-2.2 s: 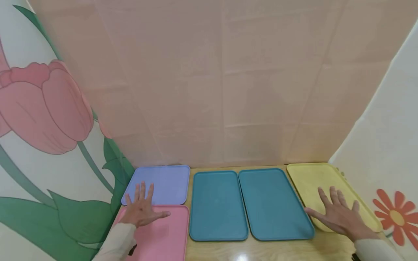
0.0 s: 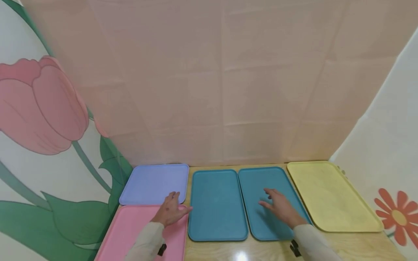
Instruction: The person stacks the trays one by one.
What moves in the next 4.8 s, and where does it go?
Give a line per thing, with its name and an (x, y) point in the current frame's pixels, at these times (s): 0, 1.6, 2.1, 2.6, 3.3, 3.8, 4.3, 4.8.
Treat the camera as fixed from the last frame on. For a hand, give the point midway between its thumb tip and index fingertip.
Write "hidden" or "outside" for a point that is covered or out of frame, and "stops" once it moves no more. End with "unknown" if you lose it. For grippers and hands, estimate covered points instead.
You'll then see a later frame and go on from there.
teal tray: (217, 204) (217, 204) (217, 204) (217, 204) (217, 206) (218, 204) (228, 201) (241, 200)
left hand: (193, 200) (202, 202) (200, 200) (197, 200) (196, 204) (198, 201) (207, 199) (220, 198)
right hand: (269, 196) (251, 202) unknown

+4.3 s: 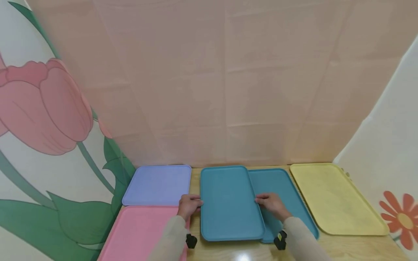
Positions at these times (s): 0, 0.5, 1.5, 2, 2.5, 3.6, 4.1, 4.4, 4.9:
teal tray: (230, 202) (243, 202) (267, 202) (274, 202) (278, 203) (276, 203) (275, 204) (270, 204) (263, 206)
left hand: (210, 200) (222, 199) (247, 202) (254, 202) (258, 204) (257, 206) (255, 206) (251, 206) (243, 207)
right hand: (261, 199) (278, 200) (304, 200) (311, 199) (314, 200) (312, 200) (311, 201) (307, 202) (300, 205)

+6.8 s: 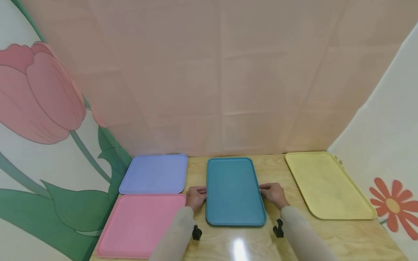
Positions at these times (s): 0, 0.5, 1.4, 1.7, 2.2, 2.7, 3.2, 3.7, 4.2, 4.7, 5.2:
left hand: (215, 192) (214, 196) (225, 196) (233, 195) (234, 196) (239, 196) (243, 197) (246, 199) (261, 201) (281, 204) (291, 208)
right hand: (268, 190) (272, 192) (313, 196) (318, 196) (317, 196) (315, 199) (310, 203) (304, 206) (300, 207) (327, 195) (357, 193)

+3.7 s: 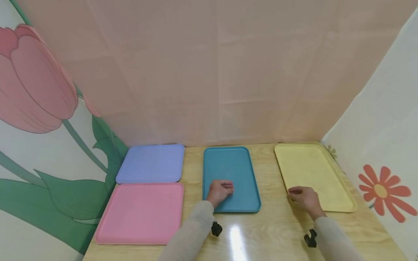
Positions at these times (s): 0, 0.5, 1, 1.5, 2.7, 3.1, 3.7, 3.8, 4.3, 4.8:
yellow tray: (312, 177) (312, 177) (312, 177) (312, 177) (308, 171) (305, 174) (298, 172) (298, 172) (290, 170) (280, 169)
left hand: (242, 188) (256, 190) (275, 192) (285, 195) (291, 205) (288, 200) (279, 194) (278, 194) (268, 194) (259, 196)
right hand: (298, 193) (293, 195) (319, 183) (348, 181) (348, 188) (341, 191) (336, 189) (335, 189) (327, 186) (318, 185)

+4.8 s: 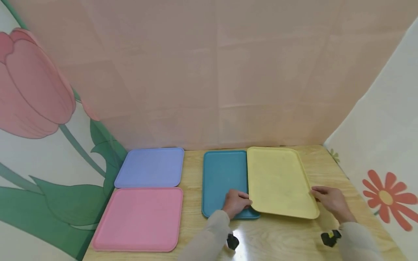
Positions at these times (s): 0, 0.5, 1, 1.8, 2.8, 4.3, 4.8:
yellow tray: (280, 181) (267, 182) (251, 183) (235, 182) (228, 183) (228, 178) (228, 178)
left hand: (260, 201) (248, 204) (233, 207) (218, 208) (211, 206) (119, 208) (114, 211)
right hand: (320, 190) (306, 190) (288, 190) (273, 188) (265, 190) (204, 217) (192, 230)

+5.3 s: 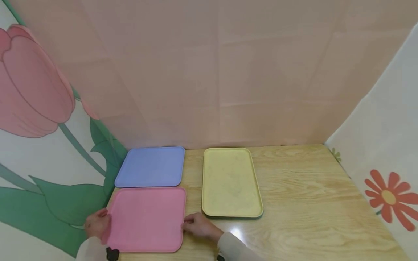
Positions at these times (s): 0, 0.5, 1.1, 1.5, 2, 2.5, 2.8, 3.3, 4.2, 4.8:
pink tray: (146, 219) (145, 217) (160, 206) (176, 201) (192, 197) (206, 194) (212, 193) (220, 192) stops
left hand: (114, 213) (111, 211) (127, 202) (143, 195) (159, 192) (174, 190) (180, 190) (188, 189) (185, 170) (191, 171)
right hand: (189, 226) (190, 222) (206, 206) (223, 202) (240, 197) (253, 193) (259, 192) (267, 190) (279, 203) (275, 209)

